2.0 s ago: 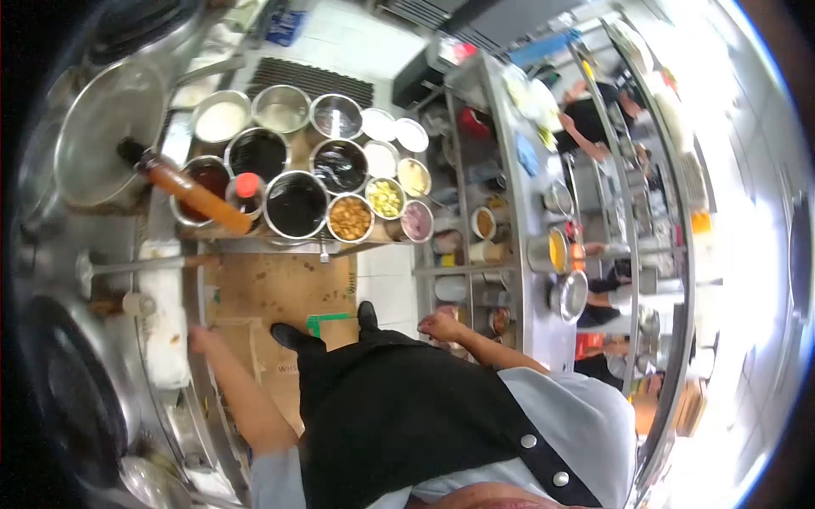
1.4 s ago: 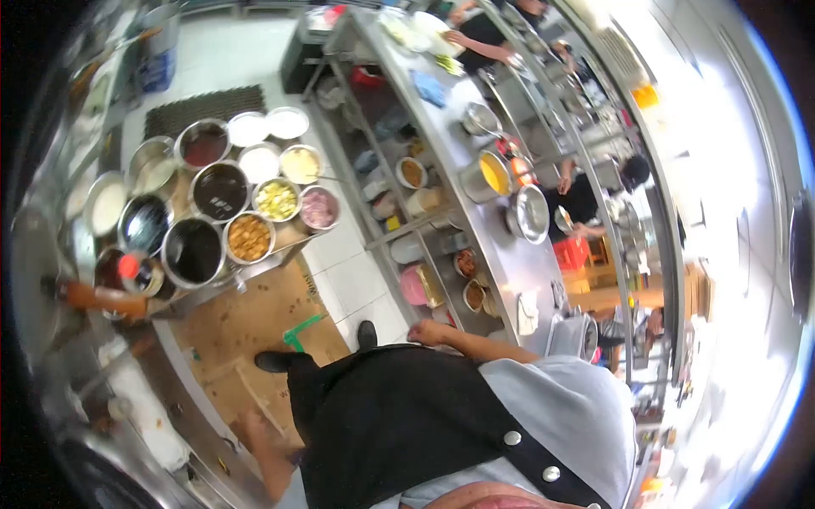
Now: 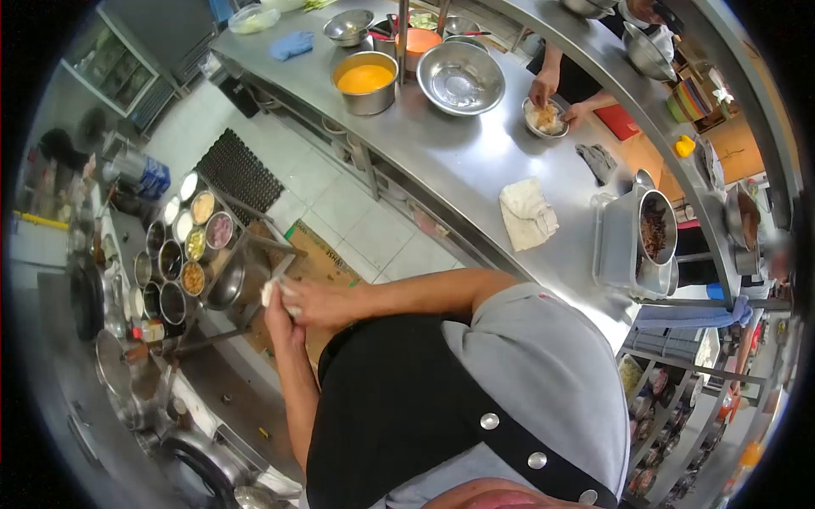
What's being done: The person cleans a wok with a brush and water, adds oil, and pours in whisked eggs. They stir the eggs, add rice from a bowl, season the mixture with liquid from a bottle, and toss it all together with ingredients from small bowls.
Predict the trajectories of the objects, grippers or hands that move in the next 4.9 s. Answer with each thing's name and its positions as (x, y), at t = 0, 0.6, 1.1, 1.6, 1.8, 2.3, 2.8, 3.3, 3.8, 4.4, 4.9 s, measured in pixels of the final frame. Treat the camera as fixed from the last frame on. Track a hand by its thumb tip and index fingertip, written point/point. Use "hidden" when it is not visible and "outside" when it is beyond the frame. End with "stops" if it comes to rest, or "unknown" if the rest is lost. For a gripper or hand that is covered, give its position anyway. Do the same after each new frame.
white cloth: (271, 294) (272, 429) (258, 477) (214, 493) (214, 490) outside outside outside (219, 499) (209, 495) (209, 493)
black wok: (197, 471) (197, 471) (197, 471) (197, 471) (199, 479) (199, 491) (177, 477) (211, 492) (201, 481) stops
bamboo wok brush: (180, 411) (180, 411) (180, 411) (176, 420) (176, 421) (176, 412) (141, 471) (123, 463) (215, 500) (183, 484) (203, 501)
left hand: (274, 290)/(284, 282) (267, 423)/(268, 419) (248, 475)/(249, 470) (210, 499)/(211, 493) (208, 488)/(211, 488) outside (197, 505)/outside outside (219, 507)/(220, 498) (204, 495)/(206, 493) (204, 493)/(206, 492)
right hand: (299, 309)/(289, 304) (299, 339)/(298, 333) (202, 419)/(198, 414) (178, 421)/(171, 418) (178, 420)/(171, 418) (173, 421)/(168, 413) (142, 474)/(141, 468) (126, 463)/(122, 455) (197, 487)/(199, 487) (173, 477)/(172, 475) (195, 494)/(196, 491)

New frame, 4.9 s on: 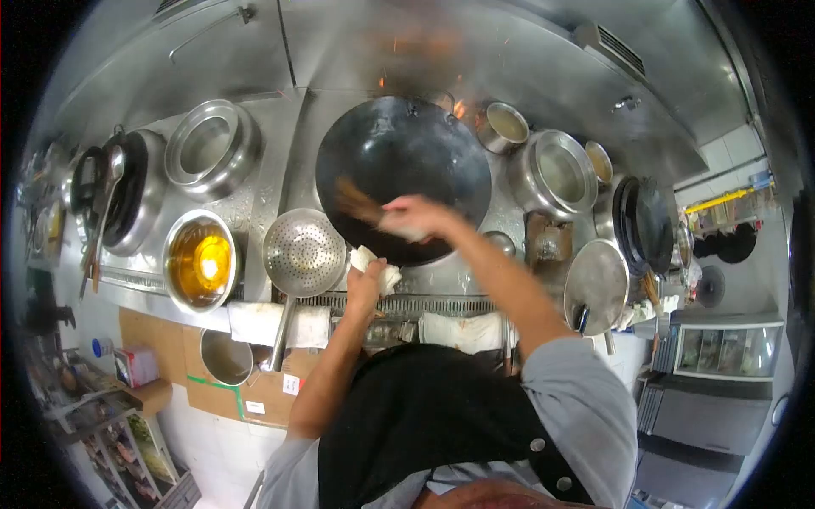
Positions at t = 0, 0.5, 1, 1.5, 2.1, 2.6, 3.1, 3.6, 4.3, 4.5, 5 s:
white cloth: (374, 268) (376, 266) (378, 260) (360, 324) (395, 434) outside outside outside outside outside (494, 493)
black wok: (402, 181) (406, 179) (411, 174) (420, 190) stops
bamboo wok brush: (376, 213) (395, 231) (520, 225) (472, 306) (494, 383) hidden hidden hidden hidden hidden hidden
steel bowl of rice: hidden hidden hidden hidden outside outside outside outside outside outside (498, 501)
left hand: (382, 263)/(381, 259) (384, 260)/(383, 256) (385, 255)/(387, 259) (367, 319)/(370, 316) (389, 446)/(397, 436) outside outside outside outside outside (488, 506)/(493, 495)
right hand: (396, 218)/(398, 204) (429, 235)/(422, 222) (512, 252)/(522, 242) (468, 343)/(484, 328) (416, 478)/(422, 469) outside outside outside outside outside outside

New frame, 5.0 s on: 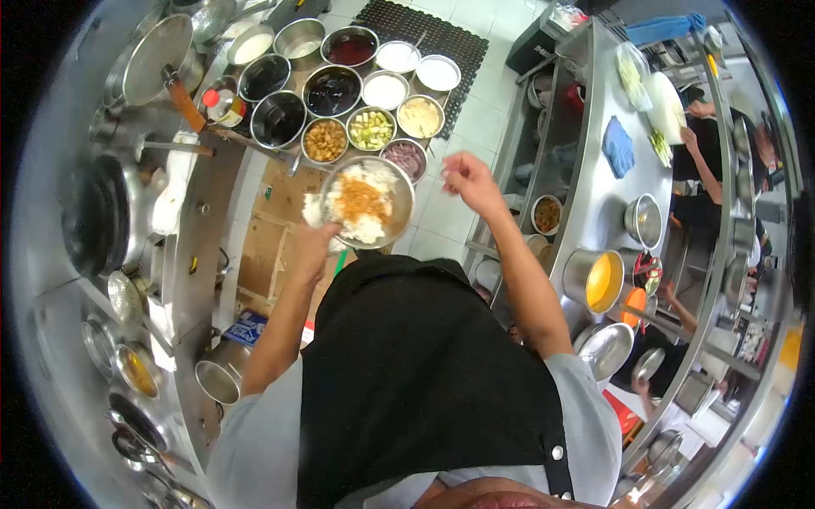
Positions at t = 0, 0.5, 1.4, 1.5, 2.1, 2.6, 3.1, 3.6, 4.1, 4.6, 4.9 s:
white cloth: (313, 211) (316, 237) (351, 216) (349, 214) (359, 191) (348, 218) (326, 191) (303, 177) (273, 202) stops
steel bowl of rice: (367, 202) (351, 201) (383, 182) (381, 181) (395, 158) (379, 180) (365, 162) (349, 155) (315, 177) stops
small metal spoon: (424, 132) (436, 116) (438, 115) (439, 113) (423, 87) (393, 87) (403, 85) (427, 99) (416, 125) (427, 118) (417, 112)
left hand: (338, 229)/(335, 210) (342, 233)/(332, 221) (376, 211)/(361, 202) (376, 209)/(362, 200) (385, 186)/(372, 176) (373, 211)/(361, 204) (353, 189)/(342, 179) (325, 182)/(323, 170) (294, 204)/(292, 193) stops
right hand: (444, 182)/(442, 174) (441, 124)/(438, 119) (457, 107)/(451, 112) (462, 106)/(455, 111) (449, 81)/(441, 85) (407, 80)/(404, 85) (436, 81)/(428, 83) (450, 107)/(449, 105) (429, 129)/(435, 130) (450, 122)/(451, 122) (440, 115)/(443, 115)

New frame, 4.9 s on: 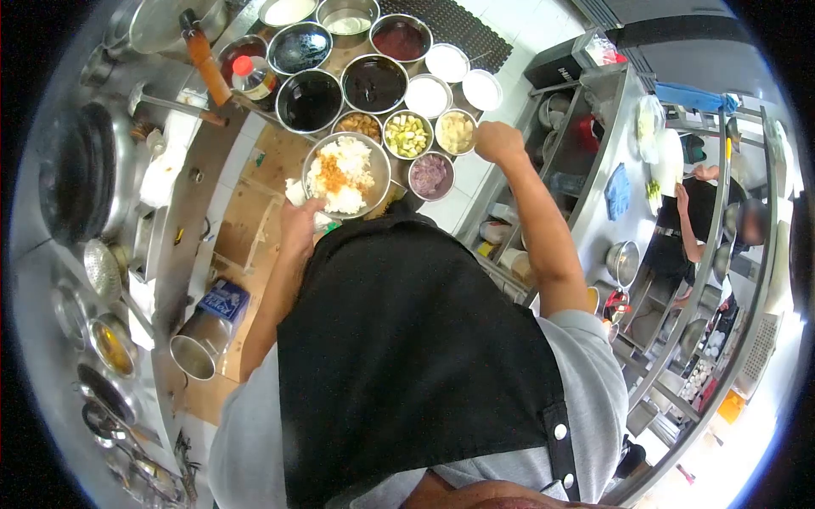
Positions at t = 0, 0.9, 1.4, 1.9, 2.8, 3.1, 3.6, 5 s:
white cloth: (297, 192) (287, 206) (286, 210) (286, 224) (296, 217) (300, 225) (337, 251) (250, 225)
steel bowl of rice: (346, 174) (336, 188) (335, 189) (332, 202) (339, 190) (340, 190) (365, 208) (284, 190)
small metal spoon: (466, 136) (450, 137) (459, 130) (464, 136) (477, 149) (465, 114) (434, 112) (441, 96)
left hand: (321, 203)/(315, 187) (313, 217)/(308, 200) (311, 220)/(305, 201) (311, 233)/(305, 213) (321, 220)/(311, 203) (328, 224)/(317, 208) (361, 244)/(348, 231) (272, 224)/(264, 208)
right hand: (485, 143)/(485, 142) (463, 155)/(460, 150) (468, 147)/(467, 145) (473, 142)/(474, 140) (487, 155)/(485, 147) (477, 122)/(477, 121) (457, 113)/(453, 112) (456, 111)/(458, 109)

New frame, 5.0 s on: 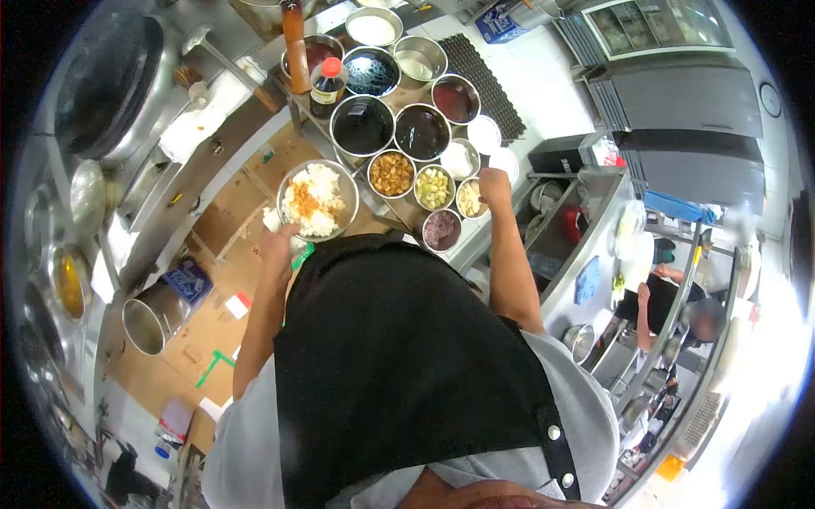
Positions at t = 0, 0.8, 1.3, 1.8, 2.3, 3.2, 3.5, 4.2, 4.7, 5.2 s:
white cloth: (273, 220) (263, 204) (290, 227) (441, 352) (409, 388) (127, 279) (84, 177) (90, 152) (108, 219) (131, 292)
black wok: (107, 87) (107, 87) (107, 87) (107, 87) (107, 87) (107, 87) (107, 87) (85, 93) (78, 149) (73, 214)
steel bowl of rice: (317, 200) (308, 194) (339, 230) (453, 383) (400, 444) hidden hidden hidden hidden hidden
small metal spoon: (472, 164) (466, 162) (481, 202) hidden hidden hidden hidden hidden hidden hidden
long steel ladle with wooden handle: (229, 66) (229, 66) (229, 66) (229, 66) (229, 66) (229, 66) (229, 66) (222, 58) (215, 62) (71, 249)
left hand: (296, 227)/(291, 209) (283, 215)/(281, 199) (309, 247)/(307, 225) (429, 378)/(437, 364) (405, 397)/(406, 389) (116, 266)/(126, 261) (69, 178)/(87, 166) (89, 143)/(92, 142) (106, 209)/(111, 205) (131, 293)/(136, 286)
right hand: (481, 181)/(483, 180) (473, 177)/(471, 177) (486, 214)/(490, 212) (455, 399)/(462, 388) (414, 463)/(412, 459) (330, 332)/(337, 326) (270, 277)/(280, 266) (233, 92)/(246, 78) (202, 135)/(210, 134) (73, 298)/(72, 287)

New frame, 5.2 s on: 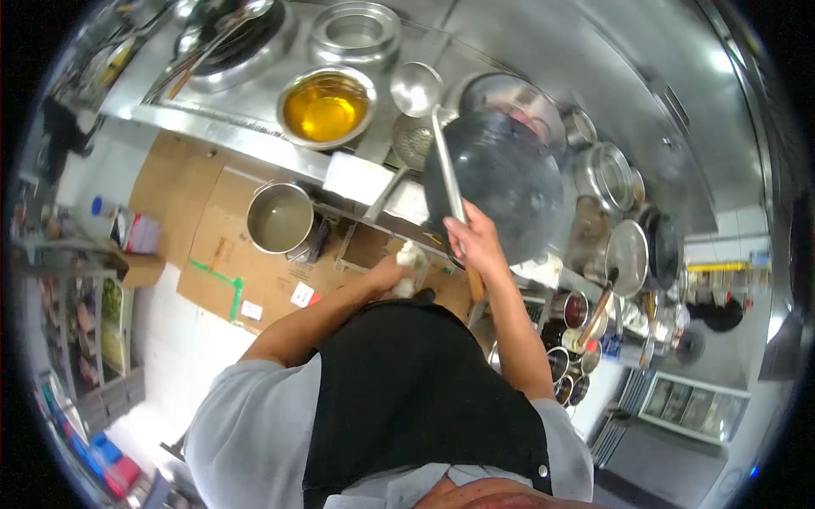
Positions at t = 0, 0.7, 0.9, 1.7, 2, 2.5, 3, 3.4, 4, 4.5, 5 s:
white cloth: (409, 262) (254, 327) (271, 289) (450, 260) (479, 242) (495, 175) (496, 162) (420, 321) (413, 387) (445, 443) (453, 460)
black wok: (494, 188) (482, 186) (482, 186) (499, 188) (513, 184) (518, 133) (509, 127) (522, 108) (522, 108) (522, 108) hidden
long steel ladle with wooden handle: (448, 176) (357, 145) (377, 139) (537, 252) (555, 233) (563, 208) (581, 304) outside outside outside outside
left hand: (415, 268)/(415, 266) (259, 320)/(256, 316) (280, 288)/(281, 283) (454, 246)/(456, 262) (491, 237)/(488, 240) (506, 173)/(502, 175) (498, 146)/(500, 155) (420, 326)/(421, 321) (404, 393)/(405, 386) (437, 446)/(439, 440) (446, 461)/(449, 456)
right hand: (448, 221)/(448, 210) (348, 168)/(352, 172) (377, 159)/(368, 163) (524, 283)/(526, 277) (552, 283)/(564, 265) (569, 231)/(562, 219) (579, 338)/(573, 317) outside outside outside outside

